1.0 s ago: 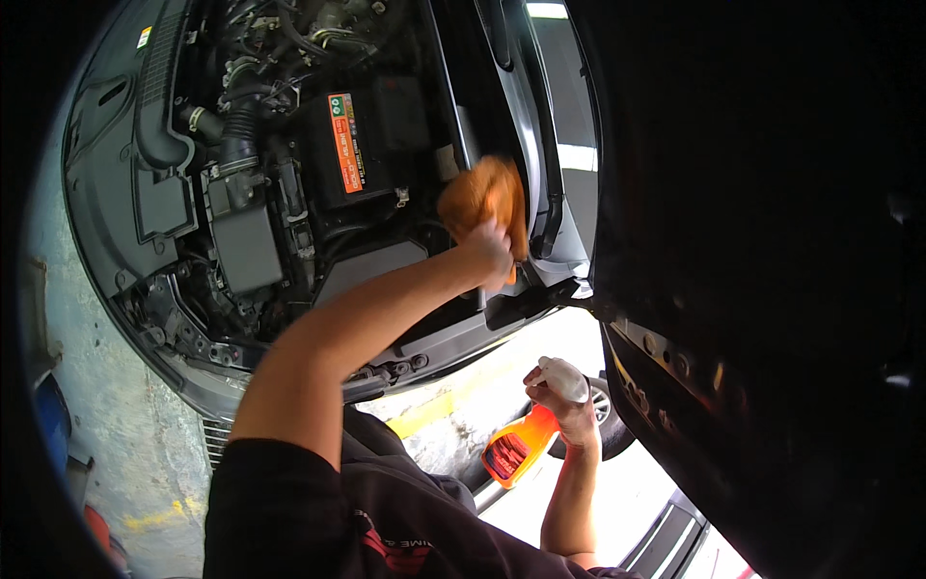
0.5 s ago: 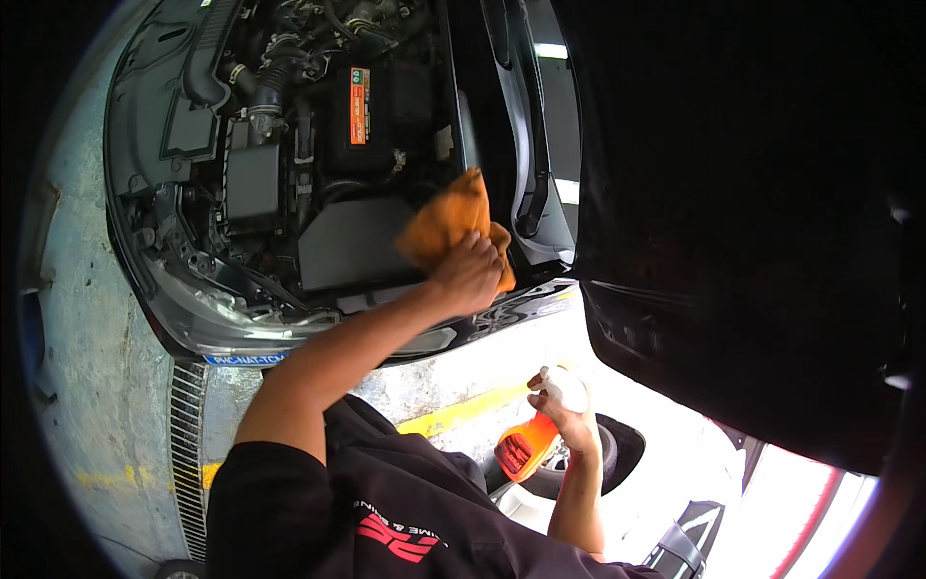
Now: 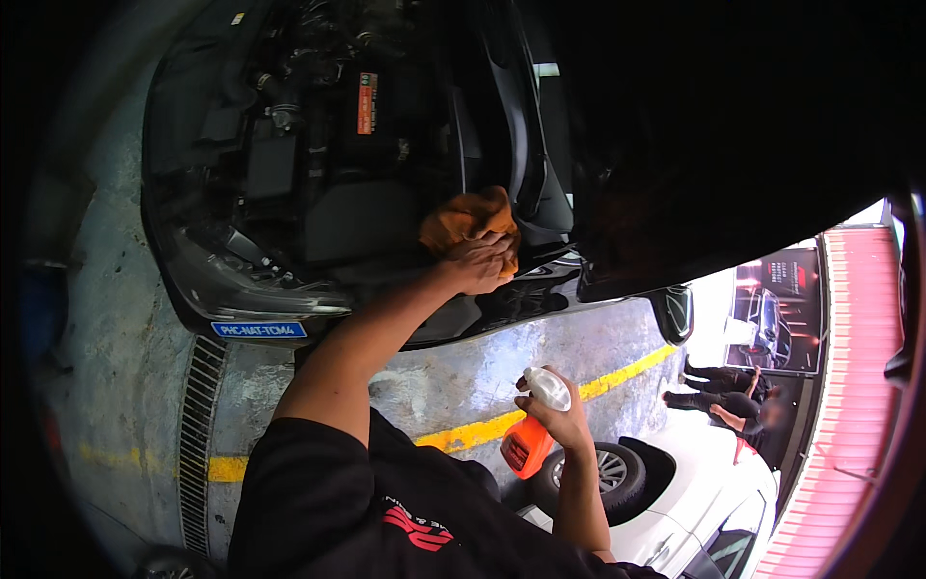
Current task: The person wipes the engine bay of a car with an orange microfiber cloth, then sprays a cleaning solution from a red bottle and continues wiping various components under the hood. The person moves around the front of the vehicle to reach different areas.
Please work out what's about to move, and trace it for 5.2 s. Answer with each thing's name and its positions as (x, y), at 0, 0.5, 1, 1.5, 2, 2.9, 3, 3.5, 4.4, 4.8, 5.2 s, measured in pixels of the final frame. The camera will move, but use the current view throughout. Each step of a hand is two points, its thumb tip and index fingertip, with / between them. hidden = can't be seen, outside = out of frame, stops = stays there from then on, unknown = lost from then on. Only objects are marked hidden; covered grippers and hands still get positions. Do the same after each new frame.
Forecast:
orange microfiber cloth: (472, 229) (455, 227) (512, 193) (477, 38) (472, 31) (445, 163) (431, 157) (394, 218) (396, 199) (392, 232) (353, 207)
red-orange spray bottle: (532, 431) (518, 434) (516, 457) (468, 396) (452, 353) (444, 366) (444, 373) (465, 389) (361, 426) (287, 425) (246, 417)
left hand: (509, 281)/(510, 252) (487, 279)/(478, 260) (538, 171)/(533, 162) (508, 42)/(491, 27) (506, 39)/(489, 26) (443, 159)/(462, 168) (432, 167)/(448, 164) (387, 261)/(402, 228) (388, 249)/(409, 234) (350, 280)/(366, 275) (334, 231)/(347, 218)
right hand: (522, 404)/(524, 386) (501, 412)/(503, 396) (507, 430)/(508, 416) (459, 382)/(463, 368) (433, 344)/(440, 335) (426, 366)/(426, 345) (423, 371)/(425, 350) (492, 313)/(502, 308) (371, 373)/(381, 378) (323, 386)/(331, 391) (277, 386)/(289, 388)

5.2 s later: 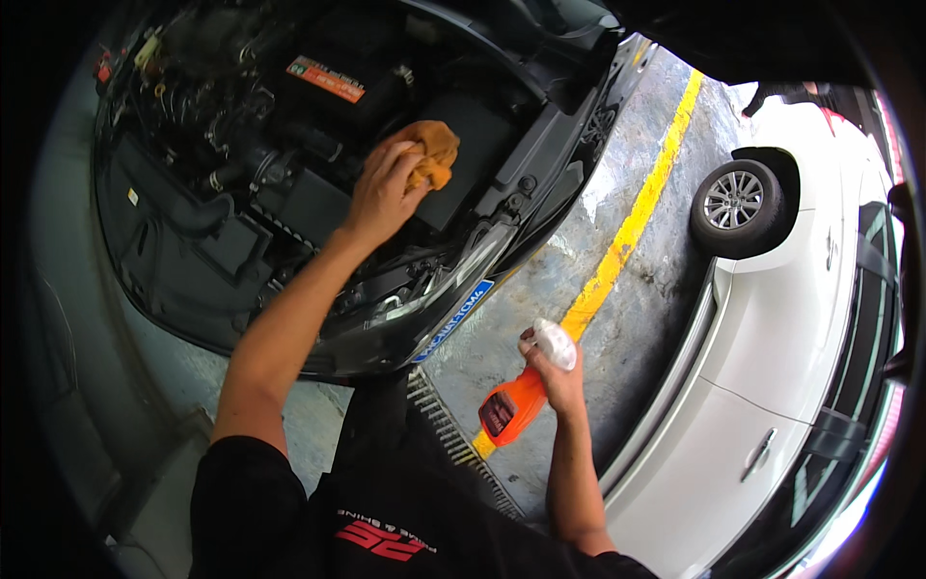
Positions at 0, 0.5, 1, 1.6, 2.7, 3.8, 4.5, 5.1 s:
orange microfiber cloth: (420, 156) (511, 150) (523, 106) (535, 111) (434, 154) (342, 272) (296, 319) (211, 263)
red-orange spray bottle: (521, 395) (495, 424) (502, 385) (503, 417) (513, 429) (505, 444) (464, 464) (357, 355)
left hand: (426, 190)/(425, 169) (512, 179)/(527, 151) (555, 117)/(561, 91) (532, 143)/(557, 125) (441, 200)/(458, 169) (335, 309)/(356, 280) (283, 339)/(298, 310) (207, 281)/(205, 245)
right hand: (520, 347)/(526, 338) (486, 385)/(495, 381) (498, 335)/(507, 322) (494, 374)/(504, 362) (498, 393)/(508, 382) (484, 409)/(494, 394) (449, 422)/(455, 403) (347, 281)/(360, 274)

